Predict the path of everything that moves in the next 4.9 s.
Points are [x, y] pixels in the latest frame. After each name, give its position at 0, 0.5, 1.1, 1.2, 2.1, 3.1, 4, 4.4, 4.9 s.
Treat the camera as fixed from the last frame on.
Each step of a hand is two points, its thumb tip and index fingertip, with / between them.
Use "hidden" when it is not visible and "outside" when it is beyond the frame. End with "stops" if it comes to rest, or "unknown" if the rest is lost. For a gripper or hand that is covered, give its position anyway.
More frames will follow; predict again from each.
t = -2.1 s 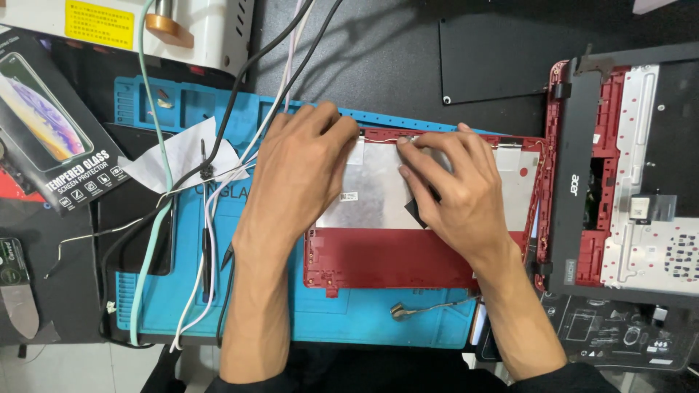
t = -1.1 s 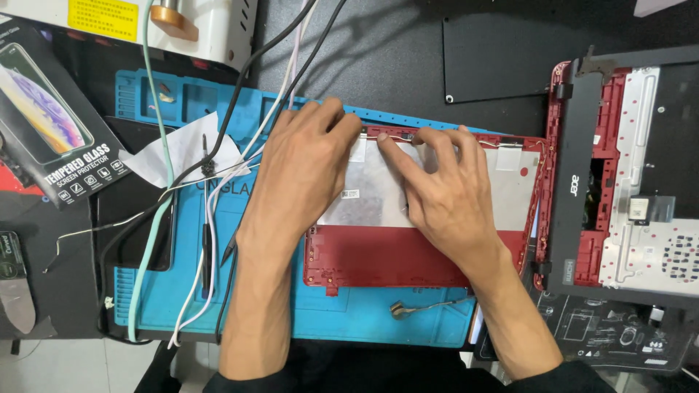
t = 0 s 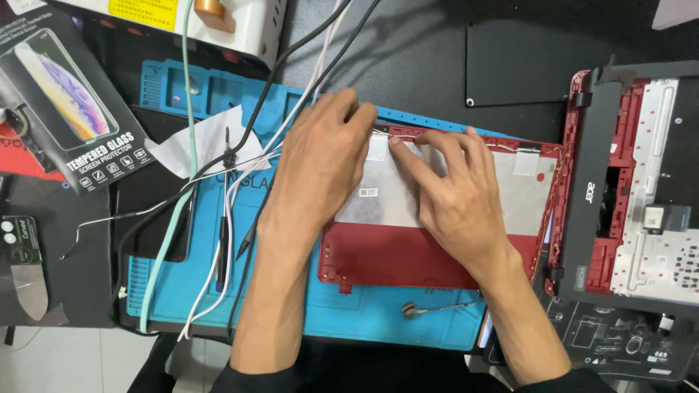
red laptop screen back cover: [439, 211] [433, 210] [441, 204] [442, 204] [456, 203] stops
thin white antenna wire: [262, 158] [265, 161] [231, 179] [233, 174] [234, 175] [235, 182] [225, 191] [223, 192] [225, 185]
left hand: [366, 136]/[367, 123] [362, 141]/[375, 132] [349, 150]/[349, 135] [341, 143]/[343, 131] [353, 132]/[346, 122] [348, 146]/[345, 133] [332, 118]/[326, 112] [334, 117]/[328, 112] [341, 122]/[328, 119]
right hand: [424, 176]/[396, 143] [414, 169]/[392, 139] [400, 166]/[380, 137] [402, 168]/[377, 137] [407, 162]/[377, 132] [400, 166]/[368, 129] [402, 168]/[365, 128] [400, 170]/[357, 128] [398, 176]/[354, 127]

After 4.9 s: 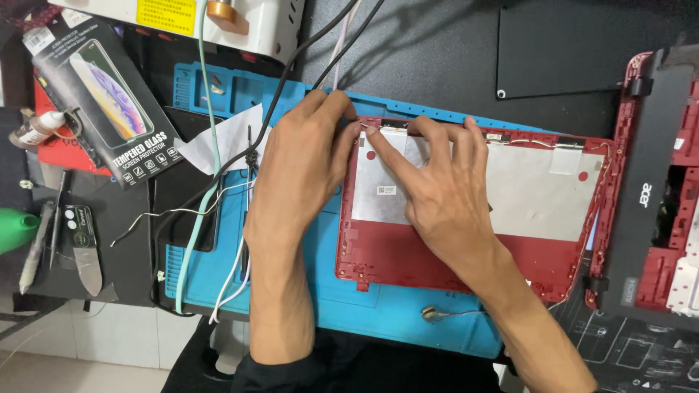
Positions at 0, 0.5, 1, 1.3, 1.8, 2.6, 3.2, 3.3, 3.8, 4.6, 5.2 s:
red laptop screen back cover: [474, 209] [478, 211] [478, 210] [478, 208] [474, 212] [469, 219] [463, 226] [462, 225] [470, 221] [476, 219] [480, 215]
thin white antenna wire: [247, 182] [255, 173] [259, 170] [245, 170] [254, 170] [251, 178] [262, 174] [263, 170] [255, 169] [252, 152] [251, 139]
left hand: [357, 123]/[345, 120] [359, 118]/[350, 112] [366, 110]/[357, 106] [354, 126]/[348, 118] [347, 123]/[350, 111] [354, 110]/[337, 118] [354, 102]/[341, 113] [354, 96]/[343, 108] [362, 79]/[346, 90] [365, 98]/[347, 110] [371, 103]/[354, 99]
right hand: [418, 178]/[371, 128] [407, 180]/[371, 131] [399, 178]/[368, 130] [401, 178]/[365, 128] [403, 183]/[364, 130] [393, 178]/[364, 133] [389, 174]/[370, 127] [390, 177]/[369, 128] [392, 179]/[371, 126] [399, 175]/[379, 128] [396, 172]/[377, 126]

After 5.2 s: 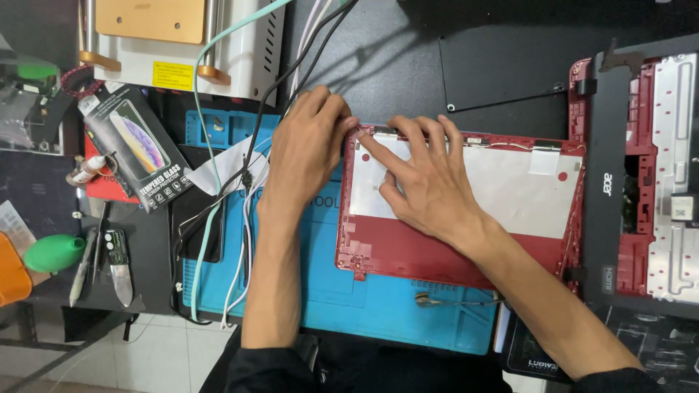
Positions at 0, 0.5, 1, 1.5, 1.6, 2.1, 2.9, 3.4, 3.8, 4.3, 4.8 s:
thin white antenna wire: [263, 156] [262, 156] [257, 155] [254, 154] [255, 154] [255, 166] [233, 186] [234, 188] [234, 193] [242, 188] [256, 169]
left hand: [356, 120]/[342, 118] [353, 120]/[338, 118] [343, 125]/[338, 121] [338, 129]/[337, 124] [337, 128]/[338, 123] [333, 140]/[341, 129] [329, 141]/[337, 133] [327, 135]/[335, 128] [324, 136]/[332, 131] [325, 134]/[331, 126] [345, 134]/[342, 128]
right hand: [387, 178]/[364, 139] [385, 181]/[363, 141] [384, 181]/[362, 137] [383, 180]/[358, 132] [384, 179]/[360, 132] [385, 171]/[360, 125] [375, 161]/[356, 127] stops

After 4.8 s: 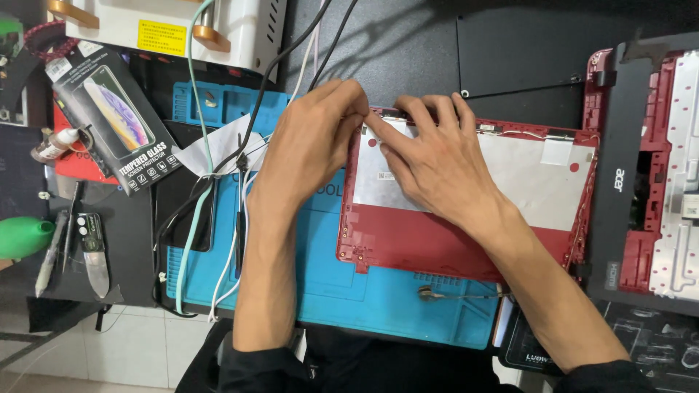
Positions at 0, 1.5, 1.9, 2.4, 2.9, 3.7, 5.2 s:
thin white antenna wire: [260, 151] [255, 160] [255, 167] [276, 157] [254, 172] stops
left hand: [359, 116]/[357, 109] [341, 137]/[353, 122] [332, 138]/[347, 121] [350, 148]/[354, 127] [326, 143]/[349, 125] [343, 149]/[342, 139] [331, 171]/[343, 144]
right hand: [386, 149]/[369, 114] [386, 150]/[361, 119] [386, 149]/[361, 117] [386, 152]/[367, 120] [385, 149]/[357, 126] [383, 151]/[353, 128] [387, 151]/[354, 134]

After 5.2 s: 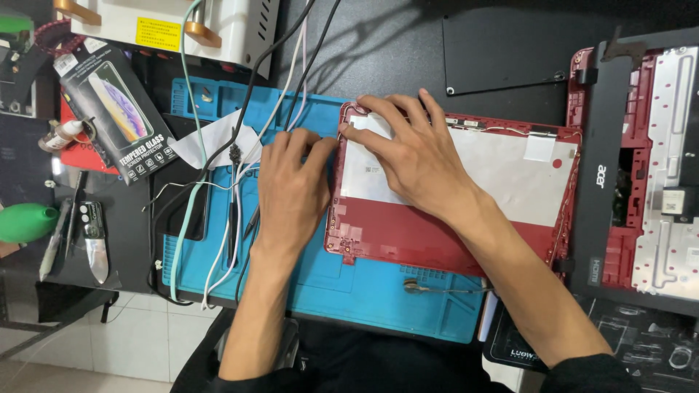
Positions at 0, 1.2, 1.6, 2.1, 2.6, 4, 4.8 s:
thin white antenna wire: [250, 169] [261, 191] [263, 192] [266, 199] [272, 202] [266, 246] [265, 238]
left hand: [323, 166]/[334, 140] [333, 140]/[334, 137] [343, 147]/[340, 144] [340, 154]/[335, 148] [347, 166]/[343, 157] [331, 187]/[335, 160] [322, 200]/[333, 165]
right hand: [377, 148]/[345, 132] [379, 151]/[349, 133] [387, 153]/[348, 132] [382, 152]/[349, 133] [380, 154]/[350, 132] [370, 161]/[346, 158] [374, 160]/[344, 158]

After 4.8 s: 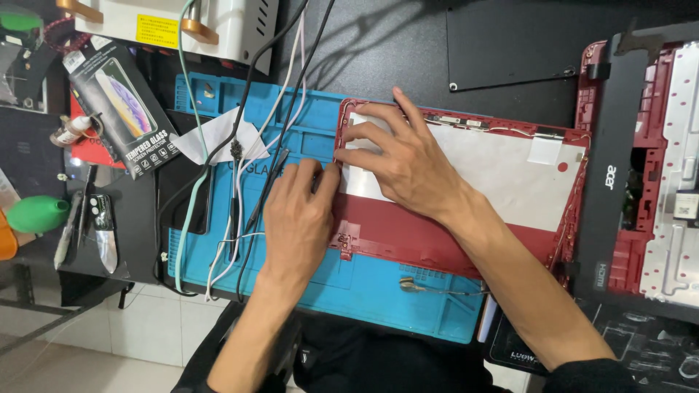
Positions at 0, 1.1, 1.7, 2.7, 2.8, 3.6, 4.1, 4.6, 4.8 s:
thin white antenna wire: [260, 234] [319, 185] [316, 196] [332, 183] [331, 183] [332, 192] [332, 200] [329, 204] [325, 213]
left hand: [318, 197]/[329, 162] [329, 173]/[321, 171] [330, 180]/[323, 175] [322, 204]/[328, 183] [319, 201]/[327, 182] [330, 216]/[331, 193] [325, 226]/[329, 203] [321, 239]/[329, 207] [320, 229]/[319, 216]
right hand: [371, 158]/[340, 156] [375, 159]/[342, 160] [373, 163]/[343, 169] [372, 164]/[343, 167] [372, 167]/[342, 173] [370, 167]/[336, 176] [348, 192]/[344, 180] [343, 194]/[342, 181] [340, 200]/[337, 173]

